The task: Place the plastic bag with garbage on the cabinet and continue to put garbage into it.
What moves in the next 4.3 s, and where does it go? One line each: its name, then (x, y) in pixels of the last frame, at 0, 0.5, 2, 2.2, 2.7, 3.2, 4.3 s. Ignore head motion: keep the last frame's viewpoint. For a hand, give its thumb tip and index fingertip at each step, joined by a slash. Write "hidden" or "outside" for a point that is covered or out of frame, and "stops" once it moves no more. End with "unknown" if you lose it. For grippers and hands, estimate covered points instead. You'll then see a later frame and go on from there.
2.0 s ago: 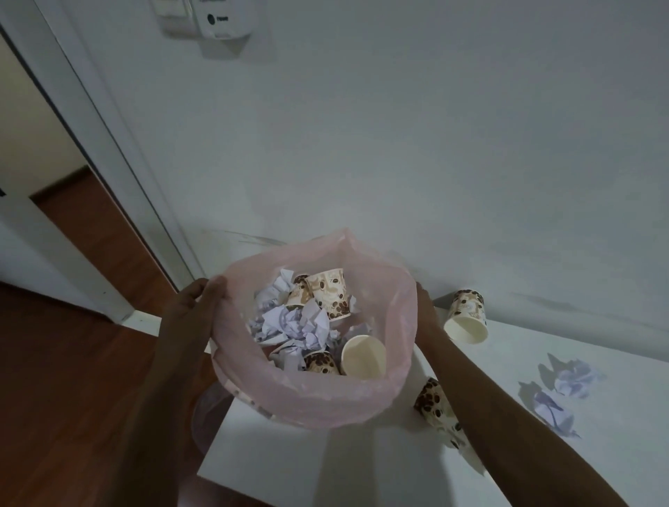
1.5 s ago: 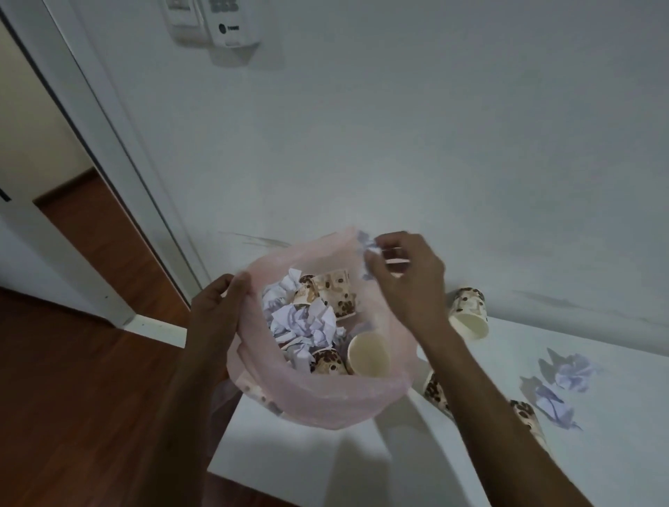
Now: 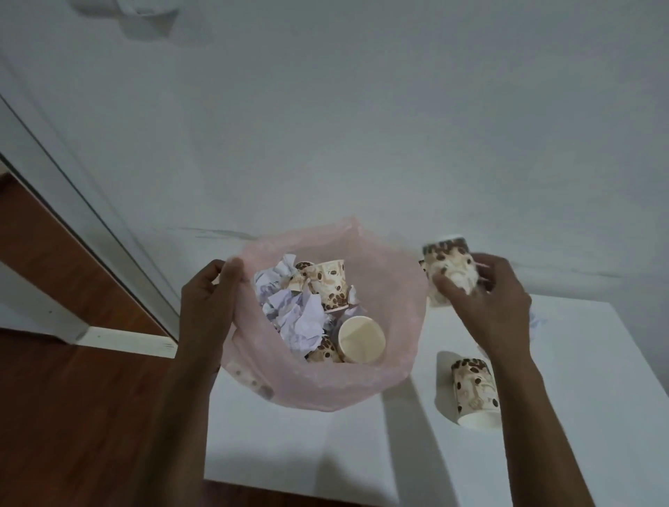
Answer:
pink plastic garbage bag: (326, 318) (360, 331) (384, 339) (414, 347) (423, 356) (388, 345) (347, 324)
patterned paper cup: (451, 268) (381, 318) stops
patterned paper cup: (479, 314) (479, 314) (479, 314) (479, 314) (562, 337) (416, 306) (441, 309)
crumpled white paper: (574, 398) (574, 398) (574, 398) (574, 398) (574, 398) (574, 398) (471, 300)
left hand: (232, 258)/(247, 275) (287, 269)/(299, 287) (307, 284)/(318, 301) (340, 285)/(348, 303) (351, 283)/(357, 301) (317, 277)/(325, 294) (277, 279)/(285, 302)
right hand: (438, 277)/(468, 256) (408, 296)/(411, 284) (482, 297)/(482, 290) (524, 329)/(538, 334) (551, 344)/(581, 356) (404, 323)/(418, 300) (450, 296)/(457, 300)

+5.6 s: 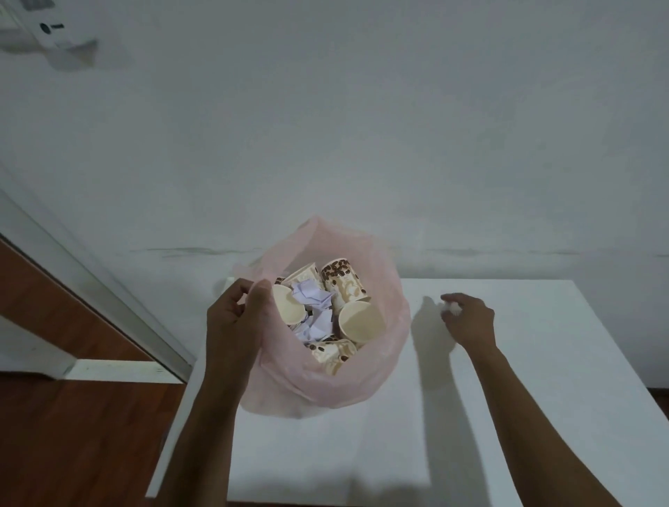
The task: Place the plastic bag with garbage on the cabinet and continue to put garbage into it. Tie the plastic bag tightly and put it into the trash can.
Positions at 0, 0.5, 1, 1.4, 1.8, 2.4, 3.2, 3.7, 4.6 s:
pink plastic garbage bag: (322, 319) (329, 331) (382, 325) (348, 349) (312, 338) (288, 365) (308, 344) (330, 378) (315, 377)
small white paper scrap: (453, 307) (299, 296) (350, 305) hidden hidden hidden hidden hidden hidden
left hand: (263, 281)/(269, 303) (249, 293)/(257, 309) (306, 285)/(306, 304) (228, 301)/(226, 311) (103, 301)/(118, 286) (173, 380)/(176, 317) (195, 252)/(193, 271) (313, 281)/(311, 286) (375, 354)/(337, 297)
right hand: (448, 315)/(444, 304) (301, 298)/(307, 296) (441, 298)/(448, 305) (449, 285)/(450, 278) (471, 244)/(467, 248) (410, 278)/(407, 250) (413, 218)/(423, 244) (332, 300)/(340, 317) (362, 292)/(343, 299)

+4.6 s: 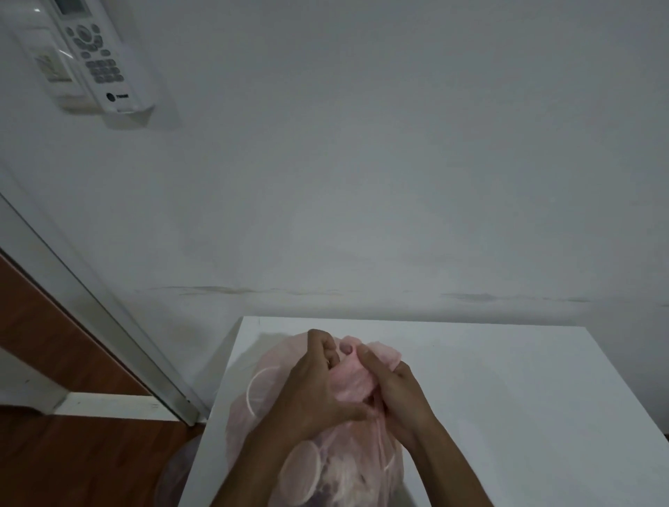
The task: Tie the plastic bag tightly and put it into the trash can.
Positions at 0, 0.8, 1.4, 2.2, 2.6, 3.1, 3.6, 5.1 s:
pink plastic garbage bag: (319, 434) (331, 425) (318, 423) (305, 375) (312, 376) (337, 384) (346, 375) (314, 368)
left hand: (375, 408)/(337, 353) (319, 330)/(321, 335) (303, 339)/(295, 352) (261, 325)/(256, 330) (274, 321)/(268, 325) (280, 325)/(277, 325) (297, 333)/(294, 328) (267, 358)/(258, 349)
right hand: (360, 349)/(343, 355) (350, 361)/(337, 361) (332, 353)/(332, 356) (368, 347)/(370, 360) (367, 306)/(370, 320) (395, 308)/(404, 323) (413, 323)/(405, 320) (346, 331)/(347, 334)

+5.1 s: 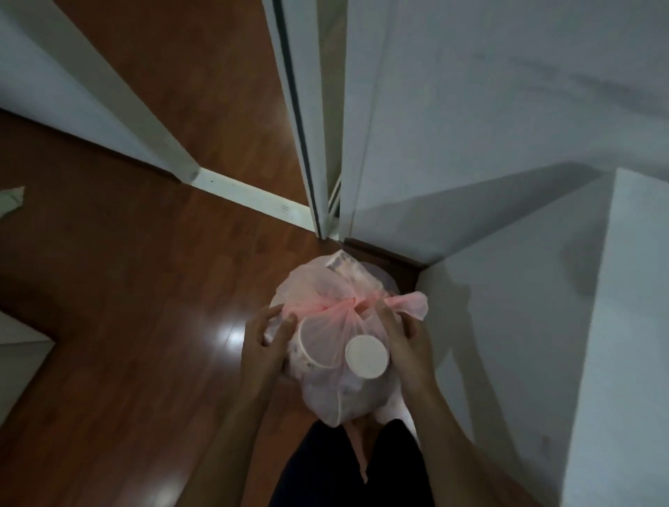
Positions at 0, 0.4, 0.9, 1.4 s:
pink plastic garbage bag: (340, 335) (216, 279) (34, 261) (153, 332)
left hand: (294, 316)/(287, 305) (155, 277)/(152, 268) (26, 286)/(36, 288) (141, 352)/(137, 353)
right hand: (378, 303)/(379, 307) (266, 240)/(268, 241) (42, 270)/(46, 226) (157, 341)/(172, 319)

